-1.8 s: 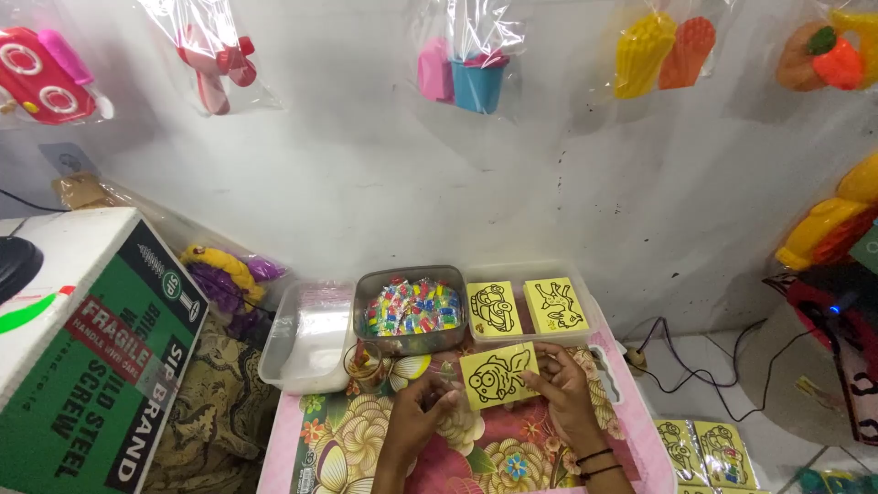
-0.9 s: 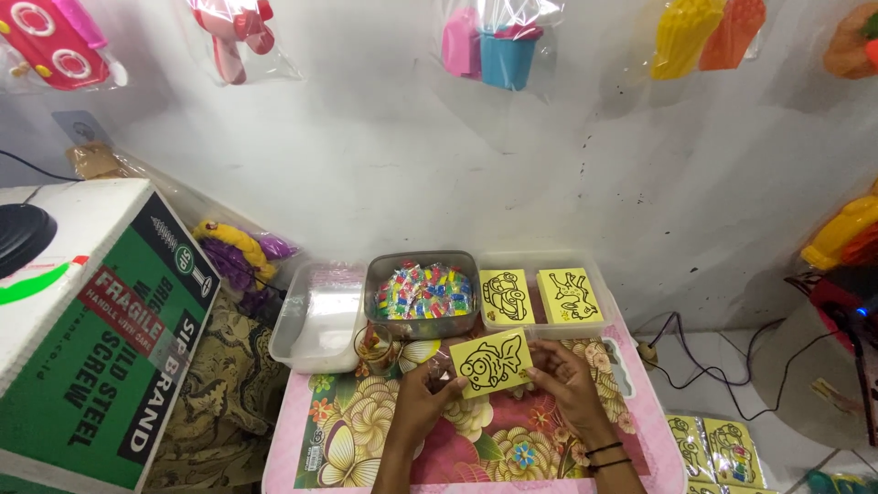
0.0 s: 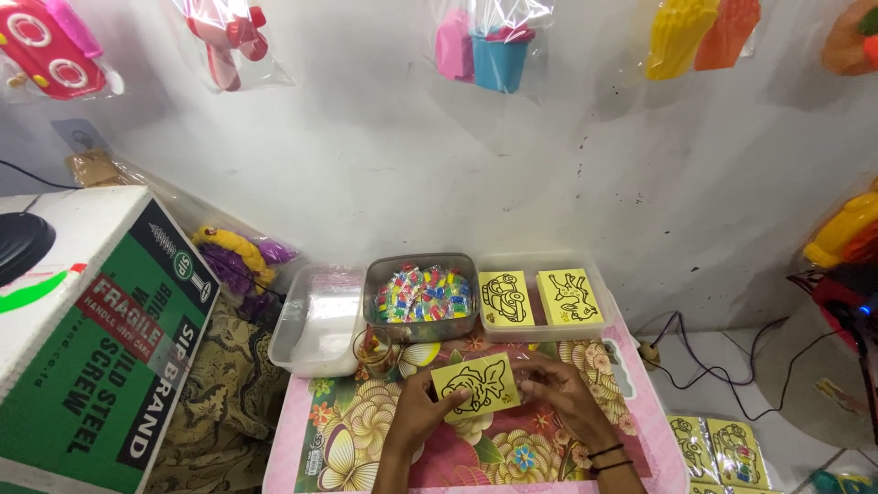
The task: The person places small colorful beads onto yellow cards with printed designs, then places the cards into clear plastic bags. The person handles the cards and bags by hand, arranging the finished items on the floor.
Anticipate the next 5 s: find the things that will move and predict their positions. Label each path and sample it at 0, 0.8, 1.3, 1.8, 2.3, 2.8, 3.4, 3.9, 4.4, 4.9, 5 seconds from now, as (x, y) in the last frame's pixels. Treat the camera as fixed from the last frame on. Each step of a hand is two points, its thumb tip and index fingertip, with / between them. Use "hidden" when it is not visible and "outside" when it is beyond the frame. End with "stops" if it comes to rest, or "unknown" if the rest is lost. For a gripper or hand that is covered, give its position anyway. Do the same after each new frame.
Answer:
yellow card with fish drawing: (476, 387) (471, 384) (469, 378) (469, 378) (470, 379) (472, 378) (471, 379) (472, 379) (470, 378) (464, 375) (461, 374)
left hand: (469, 395)/(460, 385) (465, 389)/(459, 380) (460, 376)/(461, 369) (456, 372)/(460, 369) (456, 372)/(461, 373) (458, 373)/(460, 375) (457, 380)/(460, 366) (458, 380)/(461, 370) (458, 377)/(461, 368) (447, 375)/(452, 368) (447, 374)/(451, 366)
right hand: (524, 387)/(514, 373) (529, 372)/(519, 370) (528, 372)/(516, 374) (529, 371)/(517, 373) (525, 381)/(512, 371) (525, 379)/(515, 370) (523, 377)/(511, 365) (526, 378)/(514, 361) (527, 375)/(511, 368) (564, 361)/(548, 352) (572, 360)/(555, 357)

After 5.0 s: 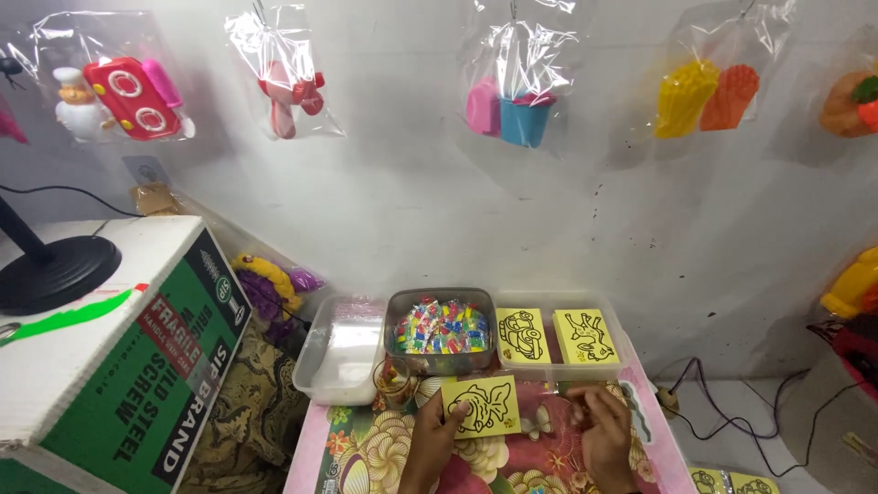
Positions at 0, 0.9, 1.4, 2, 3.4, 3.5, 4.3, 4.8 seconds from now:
yellow card with fish drawing: (480, 406) (474, 408) (480, 405) (477, 403) (488, 427) stops
clear plastic bag: (501, 405) (486, 407) (497, 404) (499, 402) (508, 428) stops
strip of colorful bead packets: hidden hidden hidden (574, 387) (501, 414) (500, 412) stops
left hand: (466, 405)/(470, 398) (464, 404)/(468, 397) (465, 402)/(467, 398) (462, 400)/(469, 394) (482, 424)/(479, 415) (482, 421)/(478, 414) (477, 416)/(475, 414) (476, 415)/(479, 418)
right hand: (589, 398)/(572, 394) (423, 350)/(412, 322) (439, 334)/(437, 329) (581, 390)/(578, 385) (509, 417)/(516, 413) (507, 418)/(513, 413) (512, 415)/(508, 403) (512, 417)/(501, 400)

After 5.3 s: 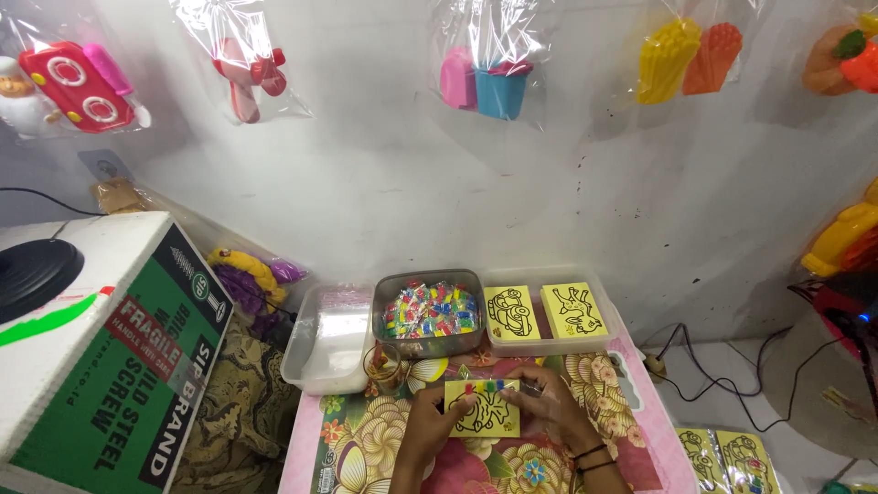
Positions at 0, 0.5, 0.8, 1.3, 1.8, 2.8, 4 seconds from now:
left hand: (474, 402)/(475, 403) (474, 402)/(474, 410) (473, 398)/(474, 409) (474, 399)/(471, 416) (474, 399)/(474, 414) (450, 399)/(461, 379) (452, 399)/(461, 397)
right hand: (503, 395)/(502, 388) (501, 402)/(503, 395) (505, 393)/(502, 392) (502, 400)/(496, 392) (499, 398)/(502, 393) (410, 394)/(396, 370) (392, 380)/(389, 382)

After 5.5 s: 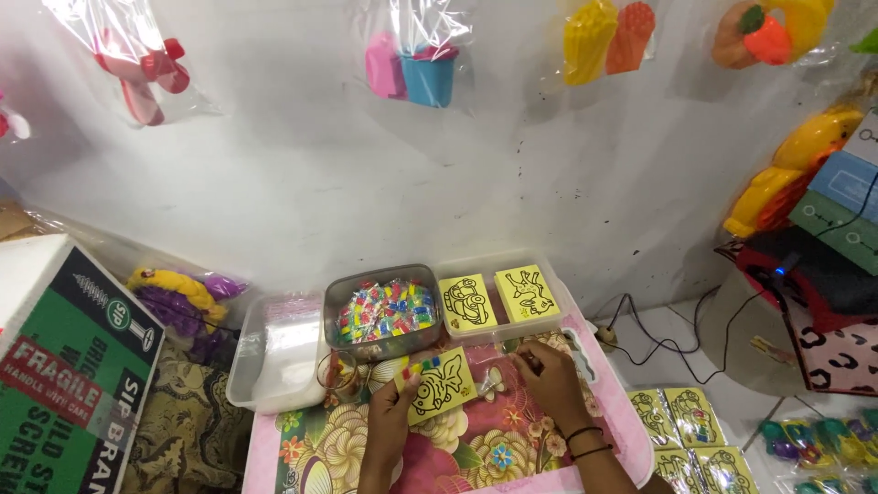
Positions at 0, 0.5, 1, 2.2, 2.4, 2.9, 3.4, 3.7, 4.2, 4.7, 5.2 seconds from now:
yellow card with fish drawing: (438, 384) (437, 386) (437, 385) (438, 387) (438, 386) (436, 387) (435, 387) (435, 388) (435, 389) (438, 391) (465, 399)
clear plastic bag: (458, 377) (457, 379) (457, 378) (458, 379) (458, 379) (456, 380) (456, 380) (455, 381) (455, 382) (460, 384) (484, 391)
strip of colorful bead packets: (421, 368) (422, 368) (421, 367) (422, 368) (422, 369) (421, 368) (420, 368) (420, 369) (418, 369) (424, 367) (449, 376)
left hand: (416, 378)/(430, 388) (416, 379)/(429, 388) (415, 379)/(430, 386) (417, 380)/(429, 390) (417, 381)/(429, 391) (416, 380)/(427, 392) (417, 379)/(427, 392) (415, 379)/(428, 389) (413, 379)/(426, 391) (415, 381)/(425, 390) (435, 390)/(448, 395)
right hand: (514, 361)/(514, 358) (526, 354)/(530, 351) (522, 357)/(525, 352) (519, 358)/(516, 344) (521, 360)/(517, 349) (519, 361)/(520, 352) (521, 360)/(521, 358) (520, 356)/(520, 349) (512, 372)/(502, 367) (511, 377)/(512, 370) (512, 375)/(509, 371)

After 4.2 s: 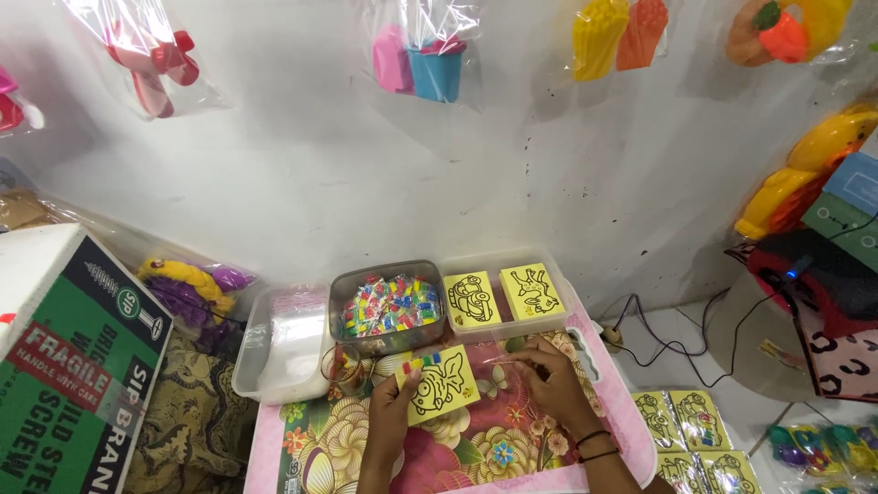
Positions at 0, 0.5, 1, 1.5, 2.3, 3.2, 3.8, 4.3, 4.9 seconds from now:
yellow card with fish drawing: (438, 384) (441, 386) (467, 394) (476, 397) stops
clear plastic bag: (458, 377) (463, 379) (486, 387) (495, 392) stops
strip of colorful bead packets: (421, 364) (428, 362) (452, 371) (461, 374) (459, 375) (463, 381) (465, 384) (472, 381) (460, 386)
left hand: (416, 373)/(429, 386) (418, 375)/(428, 385) (438, 385)/(450, 391) (463, 402)/(461, 393) stops
right hand: (515, 369)/(505, 364) (515, 374)/(515, 366) (516, 372)/(512, 368) (499, 390)/(500, 387) (505, 387)/(503, 381) (500, 383)/(483, 381) (491, 392)/(478, 376) (501, 380)/(486, 372) (497, 388)/(478, 380)

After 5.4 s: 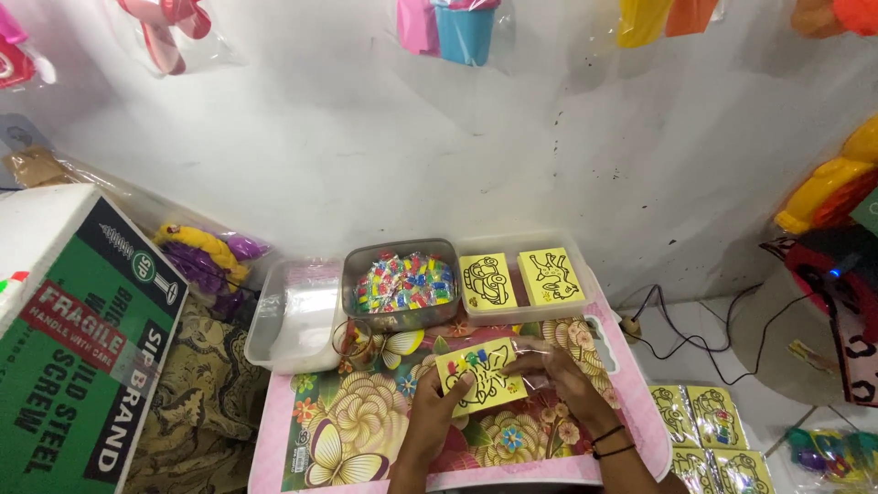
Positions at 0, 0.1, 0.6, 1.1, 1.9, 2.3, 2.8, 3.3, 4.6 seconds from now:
clear plastic bag: (499, 370) (499, 370) (494, 360) (502, 347) (485, 362) (488, 362) (490, 363) (494, 365) (488, 368)
strip of colorful bead packets: (469, 361) (469, 361) (462, 360) (473, 354) (486, 384) (488, 386) (489, 388) (493, 391) (486, 393)
left hand: (468, 379)/(471, 373) (467, 380)/(471, 373) (463, 377)/(463, 375) (467, 374)/(475, 385) (473, 385)/(464, 357) (476, 384)/(468, 357) (476, 386)/(467, 356) (476, 385)/(471, 358) (469, 378)/(455, 347)
right hand: (548, 354)/(514, 344) (541, 361)/(509, 346) (535, 354)/(528, 366) (525, 362)/(573, 294) (512, 368)/(532, 302) (505, 368)/(525, 306) (506, 375)/(525, 306) (511, 366)/(531, 304) (508, 369)/(522, 311)

